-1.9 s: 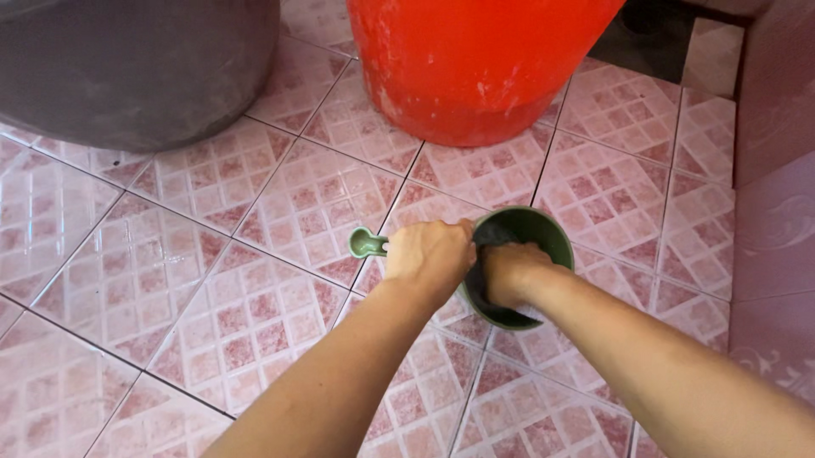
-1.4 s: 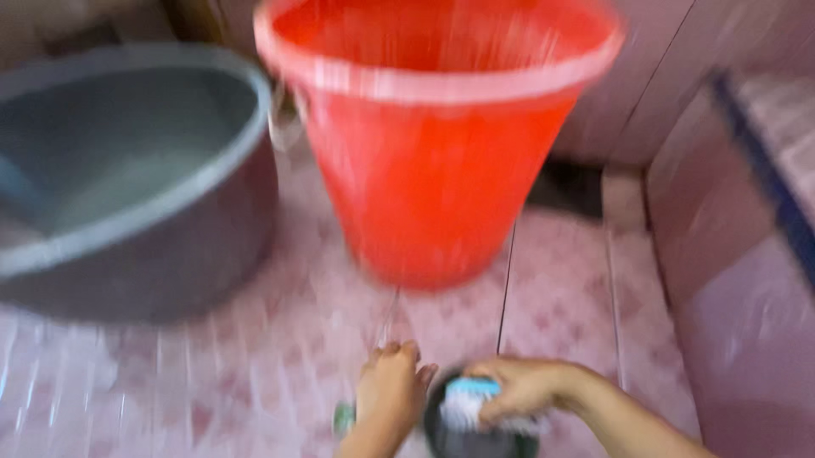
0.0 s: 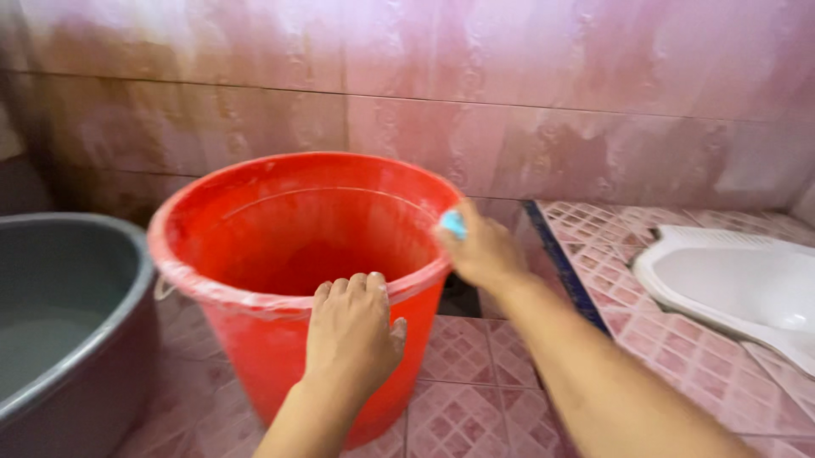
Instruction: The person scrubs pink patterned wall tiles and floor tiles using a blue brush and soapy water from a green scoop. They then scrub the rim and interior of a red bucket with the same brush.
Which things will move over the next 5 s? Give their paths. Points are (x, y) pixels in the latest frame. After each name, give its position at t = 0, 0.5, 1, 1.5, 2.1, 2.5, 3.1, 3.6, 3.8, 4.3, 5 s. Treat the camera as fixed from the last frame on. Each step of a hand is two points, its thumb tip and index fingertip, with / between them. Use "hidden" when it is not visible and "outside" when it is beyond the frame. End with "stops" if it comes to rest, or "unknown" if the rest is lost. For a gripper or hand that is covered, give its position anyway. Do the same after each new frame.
blue scrub brush: (453, 225) (399, 269) (462, 226) (383, 313) (357, 275) (214, 376) (251, 364) (164, 344) (275, 355) (311, 329) (441, 229)
red plastic bucket: (312, 280) (298, 273) (311, 285) (329, 296) (313, 297) (282, 321) (317, 319) (312, 310) (304, 307) (297, 314) (284, 300)
left hand: (388, 318)/(370, 291) (389, 277)/(367, 284) (397, 292)/(374, 295) (377, 311)/(343, 312) (243, 359)/(207, 325) (245, 358)/(235, 335) (249, 368)/(217, 325) (221, 336)/(202, 302) (231, 351)/(199, 307) (252, 355)/(209, 316) (406, 310)/(362, 305)
right hand: (422, 233)/(436, 213) (400, 253)/(414, 240) (427, 236)/(447, 226) (389, 303)/(404, 277) (341, 290)/(358, 278) (204, 390)/(232, 347) (239, 376)/(255, 334) (158, 368)/(179, 329) (242, 363)/(256, 323) (294, 338)/(308, 303) (406, 238)/(429, 223)

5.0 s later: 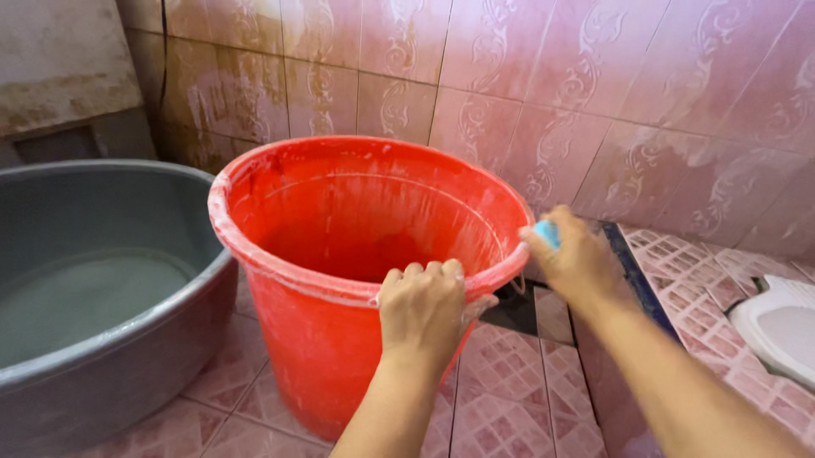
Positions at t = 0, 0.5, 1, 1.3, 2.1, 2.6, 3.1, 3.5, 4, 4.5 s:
blue scrub brush: (545, 235) (513, 239) (428, 296) (500, 269) (477, 301) (496, 295) (516, 274) (444, 293) (567, 286) (503, 249)
red plastic bucket: (365, 274) (377, 278) (354, 301) (361, 301) (375, 294) (374, 291) (371, 292) (377, 281) (365, 284) (363, 280)
left hand: (492, 310)/(450, 294) (474, 313)/(424, 300) (361, 310)/(324, 309) (321, 291)/(296, 271) (360, 280)/(366, 304) (363, 280)/(372, 308) (364, 279)/(376, 305) (363, 254)/(378, 288) (494, 288)/(480, 287) (457, 305)/(438, 300)
right hand: (507, 237)/(531, 227) (477, 249)/(515, 226) (410, 312)/(424, 273) (455, 283)/(465, 259) (453, 304)/(463, 277) (468, 276)/(488, 266) (466, 264)/(486, 257) (423, 290)/(449, 270) (579, 254)/(560, 252) (491, 269)/(496, 232)

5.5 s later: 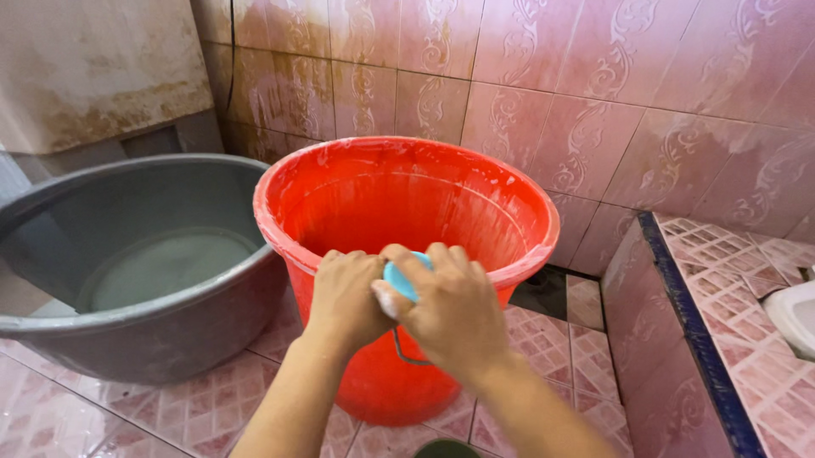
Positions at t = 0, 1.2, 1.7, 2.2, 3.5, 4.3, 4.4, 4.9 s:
blue scrub brush: (404, 277) (424, 297) (412, 306) (419, 312) (627, 263) (472, 270) (428, 307) (507, 259)
left hand: (413, 300)/(389, 289) (411, 298)/(392, 283) (414, 305)/(406, 290) (416, 311)/(403, 294) (550, 267)/(530, 262) (447, 342)/(400, 296) (446, 340)/(395, 292) (440, 325)/(400, 296)
right hand: (399, 293)/(410, 262) (404, 309)/(418, 273) (393, 322)/(422, 277) (408, 312)/(436, 286) (687, 216)/(641, 223) (445, 288)/(463, 258) (428, 315)/(440, 277) (477, 276)/(482, 248)

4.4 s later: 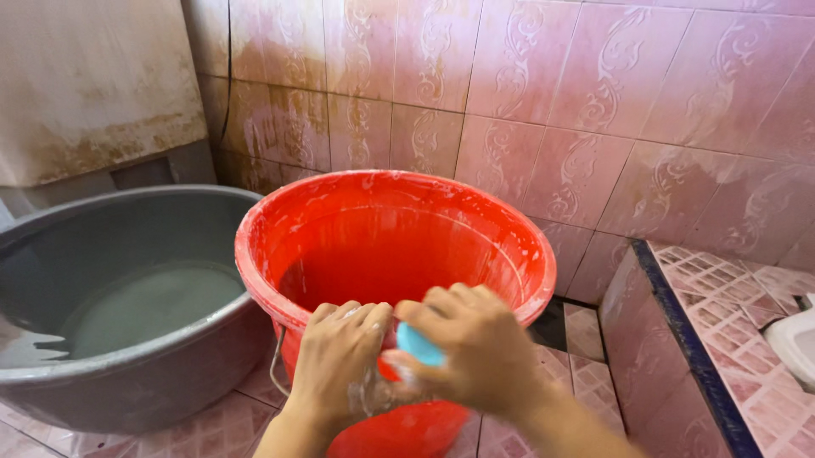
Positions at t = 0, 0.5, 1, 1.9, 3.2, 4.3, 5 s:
blue scrub brush: (418, 343) (498, 288) (528, 265) (544, 295) (548, 262) (399, 328) (447, 341)
red plastic bucket: (395, 305) (383, 303) (371, 303) (387, 298) (376, 295) (368, 323) (355, 322)
left hand: (437, 379)/(383, 329) (433, 360)/(390, 332) (426, 357)/(384, 327) (386, 354)/(393, 326) (496, 355)/(453, 322) (374, 400)/(323, 340) (422, 406)/(383, 368)
right hand: (418, 352)/(430, 311) (468, 307)/(473, 277) (490, 280)/(500, 266) (509, 285)/(530, 284) (545, 254)/(550, 255) (397, 331)/(404, 286) (454, 341)/(459, 296)

